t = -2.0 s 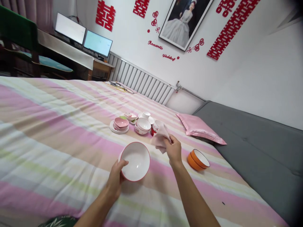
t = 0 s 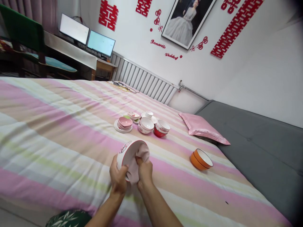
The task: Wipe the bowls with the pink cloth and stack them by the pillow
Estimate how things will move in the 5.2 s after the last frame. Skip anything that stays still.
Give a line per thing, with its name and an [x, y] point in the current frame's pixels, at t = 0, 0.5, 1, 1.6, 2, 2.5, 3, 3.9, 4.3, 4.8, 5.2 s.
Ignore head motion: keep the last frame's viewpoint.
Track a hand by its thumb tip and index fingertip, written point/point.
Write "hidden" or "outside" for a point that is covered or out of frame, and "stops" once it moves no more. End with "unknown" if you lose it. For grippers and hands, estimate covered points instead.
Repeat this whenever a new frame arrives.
white bowl with red rim: [132, 159] [146, 156] [156, 188] [147, 172] [146, 164] [149, 168] [148, 174] [155, 169] [160, 177] [159, 169] [153, 167]
pale pink cloth: [137, 164] [152, 164] [157, 167] [147, 176] [150, 173] [165, 174] [160, 165] [154, 171] [158, 170] [153, 186] [159, 161]
left hand: [128, 163]/[126, 152] [145, 169]/[136, 152] [155, 183]/[155, 165] [143, 170]/[141, 157] [142, 169]/[130, 153] [143, 162]/[142, 161] [150, 165]/[150, 162] [152, 166]/[150, 161] [156, 173]/[154, 165] [157, 170]/[153, 158] [156, 170]/[148, 155]
right hand: [137, 157]/[136, 155] [148, 159]/[147, 155] [165, 173]/[152, 162] [150, 169]/[148, 168] [148, 167]/[145, 162] [166, 164]/[162, 162] [154, 173]/[162, 156] [153, 175]/[154, 161] [160, 171]/[163, 160] [160, 187]/[152, 188] [155, 169]/[150, 166]

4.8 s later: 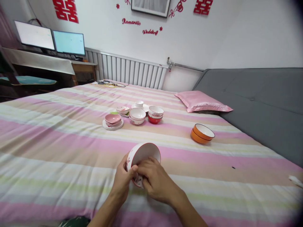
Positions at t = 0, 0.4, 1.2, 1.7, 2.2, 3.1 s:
white bowl with red rim: [143, 161] [139, 160] [133, 156] [126, 153] [138, 165] [134, 165]
pale pink cloth: [139, 180] [145, 151] [137, 172] [159, 155] [143, 156] [139, 157]
left hand: [137, 163]/[137, 151] [139, 163]/[133, 149] [133, 162]/[122, 145] [132, 159]/[114, 142] [137, 166]/[131, 150] [134, 167]/[128, 152]
right hand: [147, 179]/[137, 183] [140, 162]/[135, 160] [134, 174]/[123, 164] [161, 152]/[158, 153] [140, 167]/[134, 155] [137, 164]/[135, 152]

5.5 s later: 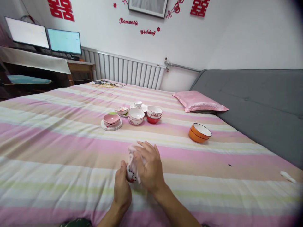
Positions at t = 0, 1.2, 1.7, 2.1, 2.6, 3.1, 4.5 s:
white bowl with red rim: [134, 172] [131, 155] [142, 168] [136, 157] [132, 159] [129, 159] [128, 157]
pale pink cloth: [136, 159] [145, 156] [148, 149] [119, 167] [147, 161] [139, 166] [152, 163]
left hand: [125, 161]/[134, 170] [118, 155]/[125, 144] [133, 156]/[139, 157] [124, 157]/[127, 156] [118, 154]/[126, 147] [118, 155]/[126, 148] [112, 154]/[120, 147]
right hand: [137, 153]/[133, 148] [148, 159]/[147, 144] [149, 146]/[142, 143] [125, 173]/[117, 172] [150, 162]/[146, 159] [143, 167]/[143, 158] [155, 159]/[149, 158]

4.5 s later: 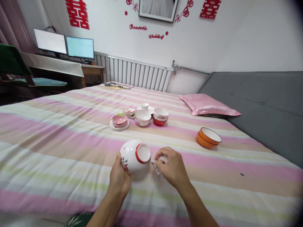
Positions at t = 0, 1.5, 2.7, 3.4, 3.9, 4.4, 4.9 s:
white bowl with red rim: [135, 156] [132, 157] [139, 164] [135, 158] [131, 151] [139, 153] [147, 164]
pale pink cloth: [160, 164] [141, 159] [143, 154] [152, 151] [142, 156] [150, 152] [163, 154]
left hand: [121, 153]/[129, 147] [118, 153]/[127, 146] [139, 165]/[140, 171] [121, 154]/[127, 147] [115, 150]/[125, 140] [139, 159]/[145, 153] [143, 162]/[151, 163]
right hand: [163, 161]/[156, 159] [142, 163]/[142, 152] [135, 169]/[129, 154] [156, 146]/[154, 136] [139, 165]/[138, 154] [145, 161]/[144, 148] [162, 156]/[159, 142]

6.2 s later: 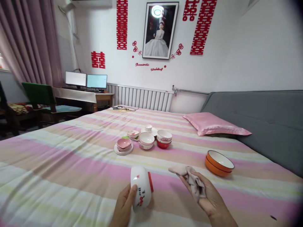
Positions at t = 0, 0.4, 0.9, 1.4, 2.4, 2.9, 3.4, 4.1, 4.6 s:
white bowl with red rim: [141, 189] [141, 190] [144, 211] [149, 206] [142, 215] [137, 205] [154, 196] [145, 196] [142, 194]
pale pink cloth: [192, 180] [171, 179] [152, 190] [159, 176] [154, 200] [157, 212] [174, 198] [165, 199] [159, 193]
left hand: [138, 185]/[145, 188] [139, 188]/[146, 194] [144, 198]/[151, 208] [144, 196]/[150, 211] [138, 205]/[139, 225] [126, 184]/[130, 186] [138, 186]/[145, 182] [136, 189]/[144, 182] [133, 190]/[141, 180]
right hand: [189, 173]/[191, 168] [168, 176]/[172, 164] [150, 189]/[149, 175] [165, 181]/[161, 167] [142, 209]/[146, 193] [152, 184]/[149, 185] [166, 175]/[166, 181] [159, 177]/[155, 183] unknown

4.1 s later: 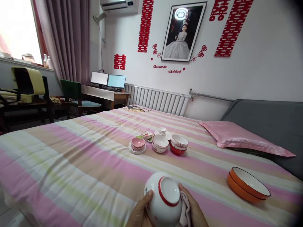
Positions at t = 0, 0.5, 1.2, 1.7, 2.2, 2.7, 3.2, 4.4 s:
white bowl with red rim: [162, 199] [158, 196] [152, 190] [152, 190] [151, 190] [152, 191] [157, 191] [158, 190]
pale pink cloth: [185, 208] [178, 200] [169, 190] [175, 188] [184, 200] [197, 191] [184, 188] [181, 205]
left hand: [153, 190]/[160, 183] [151, 189]/[157, 181] [145, 183]/[148, 178] [145, 184]/[146, 177] [146, 183]/[146, 177] [146, 183]/[146, 179] [149, 182]/[150, 178] [152, 199]/[150, 173]

